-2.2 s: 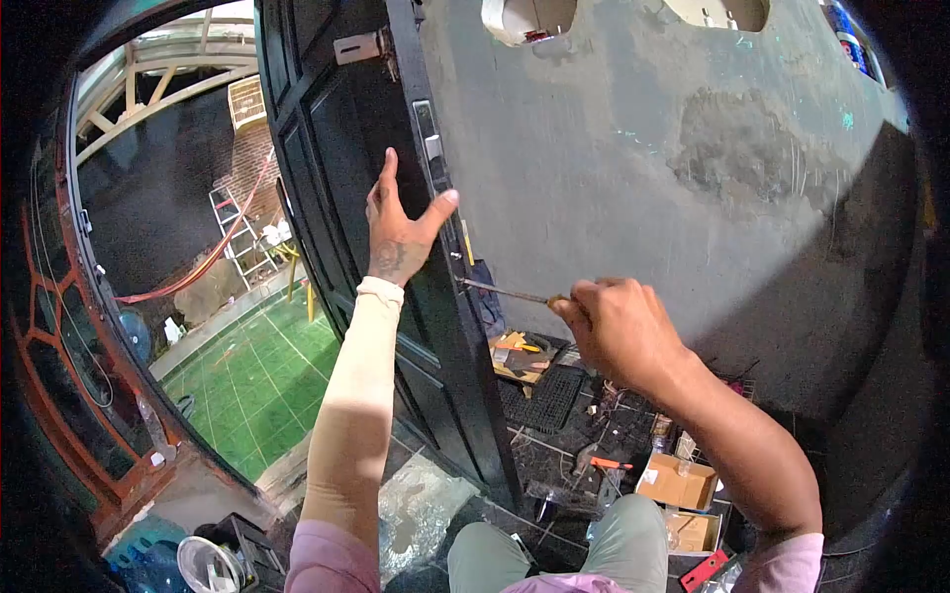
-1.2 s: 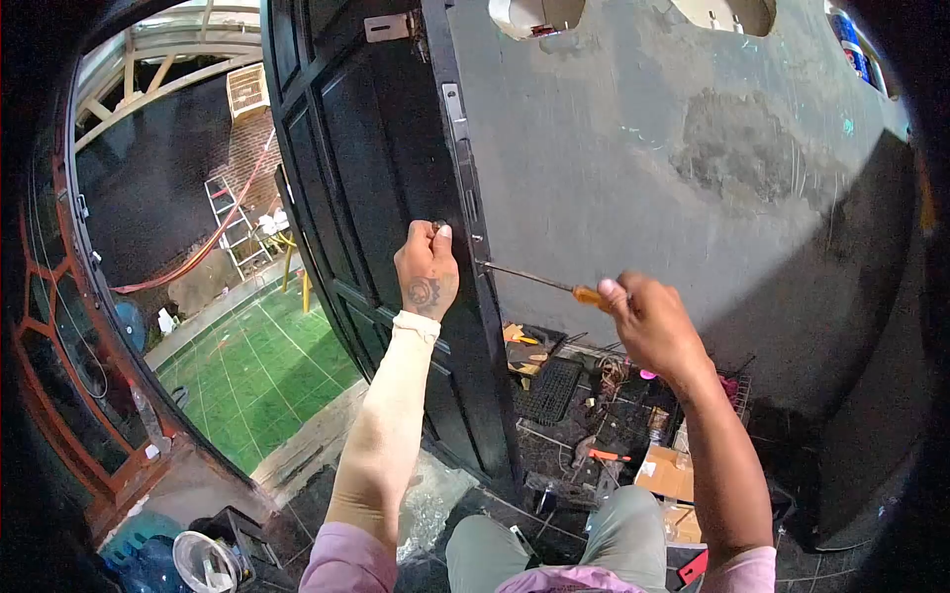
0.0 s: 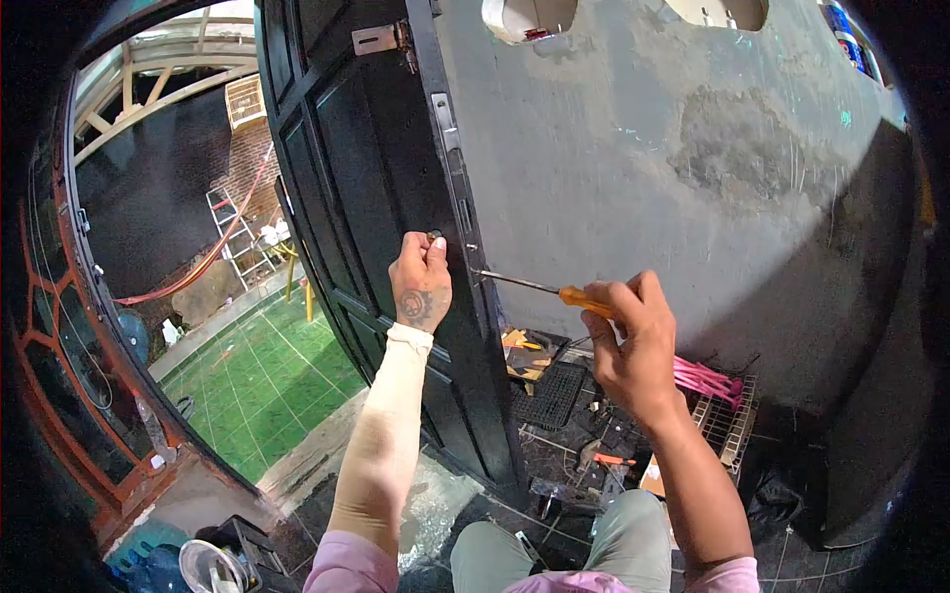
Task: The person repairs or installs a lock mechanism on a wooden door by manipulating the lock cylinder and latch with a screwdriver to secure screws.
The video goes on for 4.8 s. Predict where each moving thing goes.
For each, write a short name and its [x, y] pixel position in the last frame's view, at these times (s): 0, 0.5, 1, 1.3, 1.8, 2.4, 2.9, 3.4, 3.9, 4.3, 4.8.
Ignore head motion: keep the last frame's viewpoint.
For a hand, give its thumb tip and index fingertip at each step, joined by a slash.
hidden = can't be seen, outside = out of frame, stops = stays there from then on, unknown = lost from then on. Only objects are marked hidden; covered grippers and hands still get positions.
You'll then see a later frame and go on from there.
orange-handled screwdriver: [552, 291] [560, 289] [564, 299] [563, 305] [566, 298] [567, 293] [567, 327] [575, 270] [564, 272] stops
black paneled wooden door: [389, 240] [389, 242] [399, 241] [399, 239] [404, 240] [406, 242] [407, 242] [406, 223] stops
left hand: [437, 239]/[433, 249] [438, 239]/[434, 249] [435, 188]/[404, 184] [449, 112]/[387, 101] [449, 121]/[385, 101] [452, 120]/[390, 101] [456, 119]/[389, 103] [446, 223]/[430, 222] [446, 240]/[441, 230] stops
right hand: [597, 318]/[599, 290] [601, 313]/[612, 295] [597, 330]/[611, 305] [599, 337]/[599, 314] [601, 332]/[606, 307] [607, 318]/[612, 296] [608, 317]/[602, 317] [620, 281]/[615, 283] [610, 281]/[612, 277] stops

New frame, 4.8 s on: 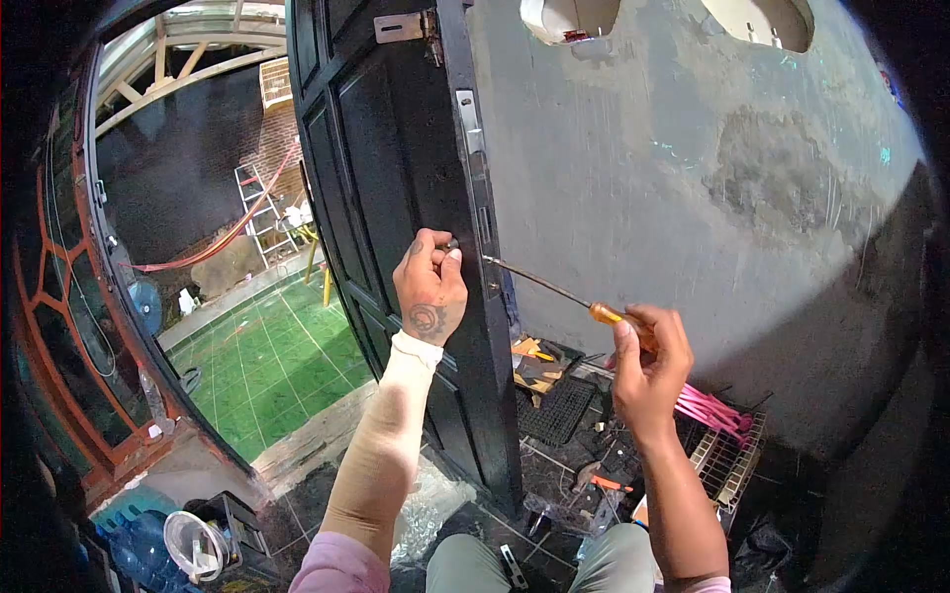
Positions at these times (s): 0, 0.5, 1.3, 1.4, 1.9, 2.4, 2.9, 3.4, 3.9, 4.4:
orange-handled screwdriver: [577, 299] [578, 289] [567, 292] [564, 287] [582, 279] [573, 302] [560, 286] [560, 299] [549, 294] [546, 294]
black paneled wooden door: [407, 231] [404, 229] [398, 232] [399, 233] [415, 221] [402, 227] [405, 222] [386, 234] stops
metal lock cylinder: [451, 245] [449, 245] [441, 246] [443, 245] [458, 241] [439, 248] [437, 250] [428, 252] stops
small metal screw: [487, 258] [480, 259] [447, 252] [442, 249] [461, 237] [438, 247] [428, 239] [415, 254] stops
left hand: [451, 249]/[446, 240] [453, 245]/[447, 242] [444, 250]/[439, 240] [448, 249]/[442, 239] [460, 247]/[454, 235] [444, 253]/[432, 240] [440, 256]/[431, 240] [433, 256]/[423, 243] stops
right hand: [623, 323]/[629, 314] [626, 305]/[633, 327] [607, 327]/[594, 292] [602, 319]/[594, 291] [610, 277]/[610, 300] [606, 329]/[590, 299] [594, 295]/[584, 271] [612, 314]/[576, 299] [572, 299]/[567, 296] [601, 324]/[560, 299]

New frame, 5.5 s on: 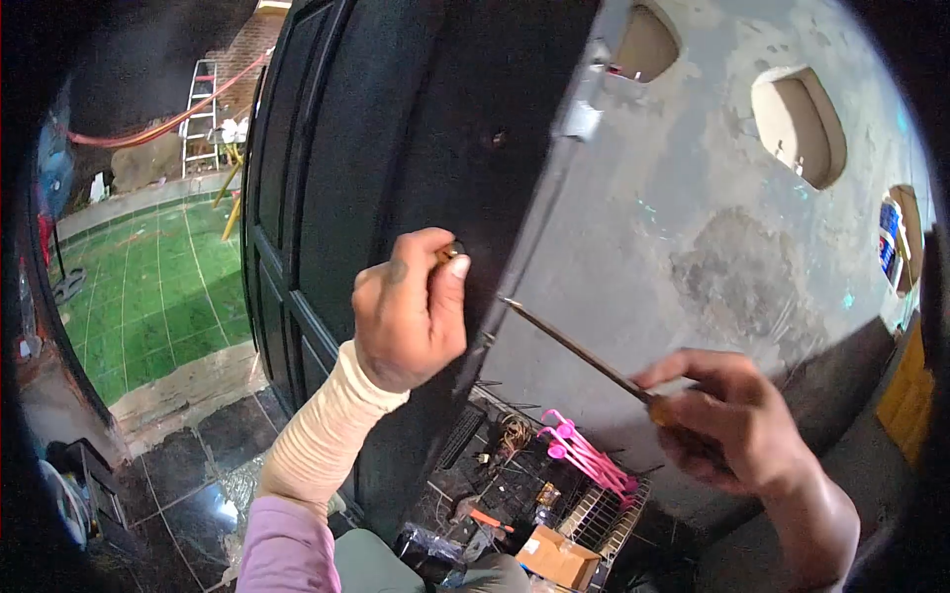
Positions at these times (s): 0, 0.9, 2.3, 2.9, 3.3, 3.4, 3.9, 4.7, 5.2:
orange-handled screwdriver: [623, 382] [629, 373] [613, 373] [620, 385] [644, 394] [635, 388] [611, 383] [627, 381] [636, 387]
black paneled wooden door: [393, 215] [409, 216] [385, 218] [404, 209] [402, 239] [403, 232] [389, 216] [408, 198] [404, 223]
right hand: [667, 407]/[643, 394] [675, 396]/[646, 380] [686, 425]/[647, 380] [658, 424]/[630, 385] [686, 449]/[662, 395] [677, 452]/[659, 399] [663, 436]/[626, 395] [672, 420]/[650, 389] [681, 451]/[658, 385]

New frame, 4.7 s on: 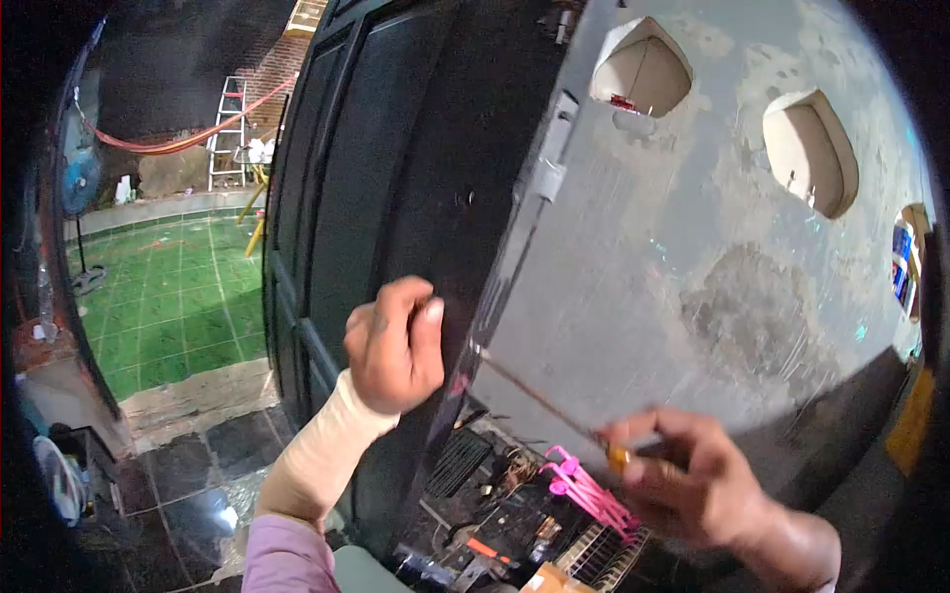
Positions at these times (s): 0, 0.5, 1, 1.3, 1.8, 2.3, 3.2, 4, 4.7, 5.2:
orange-handled screwdriver: [585, 431] [596, 437] [574, 480] [544, 478] [555, 453] [560, 432] [517, 372] [612, 93] [623, 298] [518, 355]
black paneled wooden door: [393, 252] [386, 282] [397, 282] [404, 277] [408, 272] [400, 274] [401, 263] [401, 261] [403, 265] [404, 274]
metal lock cylinder: [428, 306] [435, 310] [448, 310] [441, 307] [437, 307] stops
left hand: [432, 303]/[426, 288] [444, 310]/[435, 297] [446, 316]/[437, 297] [434, 316]/[431, 294] [428, 319]/[425, 292] stops
right hand: [625, 473]/[608, 441] [643, 501]/[618, 437] [584, 533]/[589, 490] [552, 523]/[555, 486] [562, 508]/[572, 467] [568, 497]/[580, 452] [468, 384]/[488, 383] [577, 133]/[575, 130] [544, 326]/[553, 318] [465, 391]/[477, 385]

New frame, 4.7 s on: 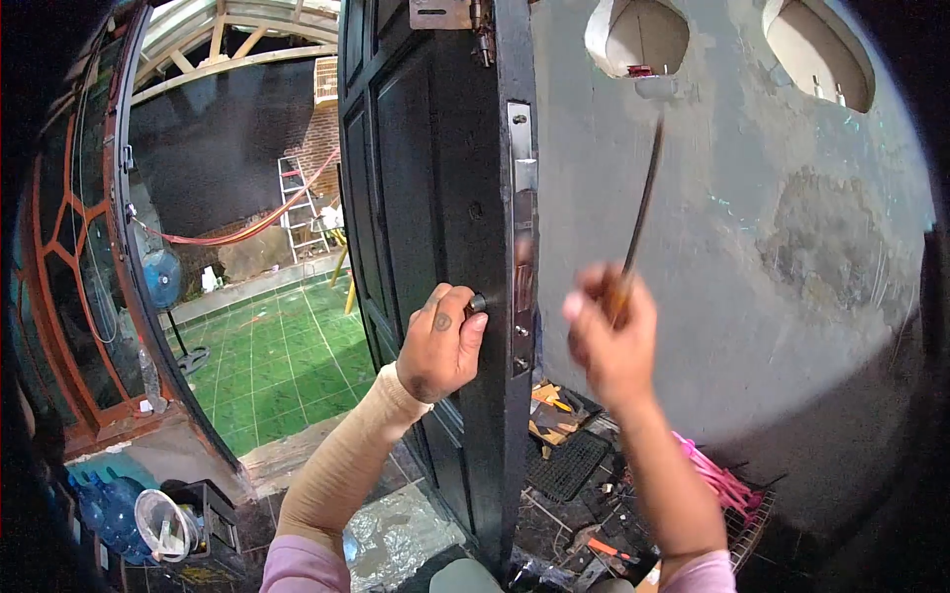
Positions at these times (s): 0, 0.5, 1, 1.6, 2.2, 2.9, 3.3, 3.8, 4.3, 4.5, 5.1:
orange-handled screwdriver: [631, 255] [561, 332] [549, 323] [540, 322] [532, 321] [554, 314] [536, 316] [576, 322] [610, 437] stops
black paneled wooden door: [439, 277] [439, 283] [445, 291] [437, 302] [432, 308] stops
left hand: [477, 317]/[471, 296] [471, 316]/[468, 298] [481, 311]/[475, 295] [483, 313]/[475, 298] [482, 321]/[474, 303] [486, 349]/[471, 318] [480, 314]/[476, 314] [502, 382]/[496, 352] [522, 374]/[530, 356] stops
right hand: [560, 298]/[574, 290] [520, 373]/[530, 365] [527, 366]/[543, 371] [529, 367]/[544, 371] [528, 375]/[544, 368] [534, 368]/[548, 366] [529, 368]/[541, 362] [545, 379]/[559, 363] [631, 489]/[642, 453] stops

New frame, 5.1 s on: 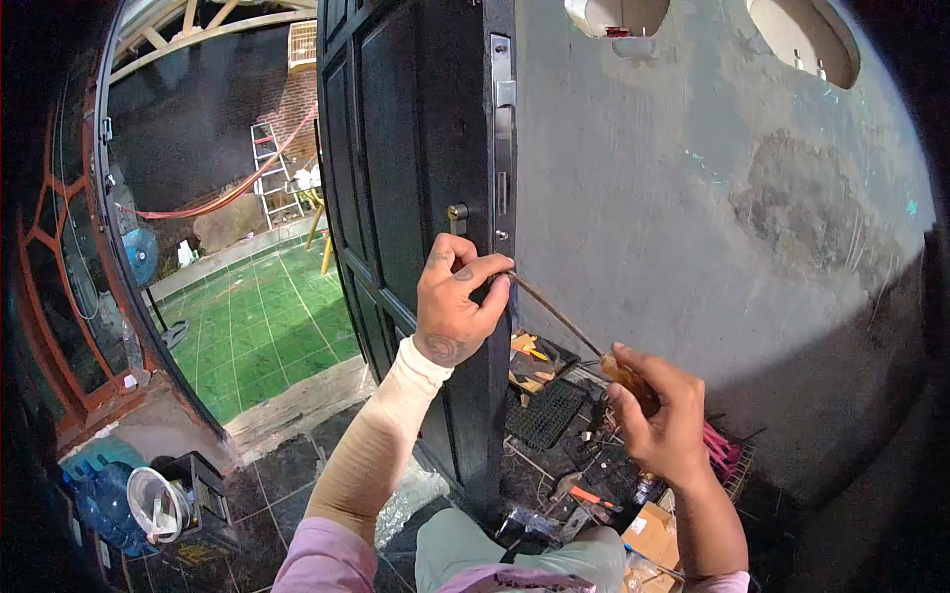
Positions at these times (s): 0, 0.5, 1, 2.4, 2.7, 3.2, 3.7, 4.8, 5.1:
orange-handled screwdriver: [589, 344] [609, 343] [592, 347] [636, 294] [619, 316] [627, 293] [624, 317] [604, 326] [614, 324]
black paneled wooden door: [420, 222] [420, 222] [420, 222] [451, 116] [458, 122] [456, 142] [460, 160] [444, 184] [434, 182]
left hand: [498, 281]/[504, 262] [501, 280]/[505, 262] [501, 281]/[503, 262] [526, 255]/[544, 265] stops
right hand: [618, 390]/[621, 351] [633, 388]/[635, 352] [619, 393]/[621, 355] [686, 315]/[686, 324] [673, 347]/[672, 361] [685, 323]/[686, 337] [681, 341]/[679, 351] [653, 364]/[644, 350] [648, 367]/[649, 344]

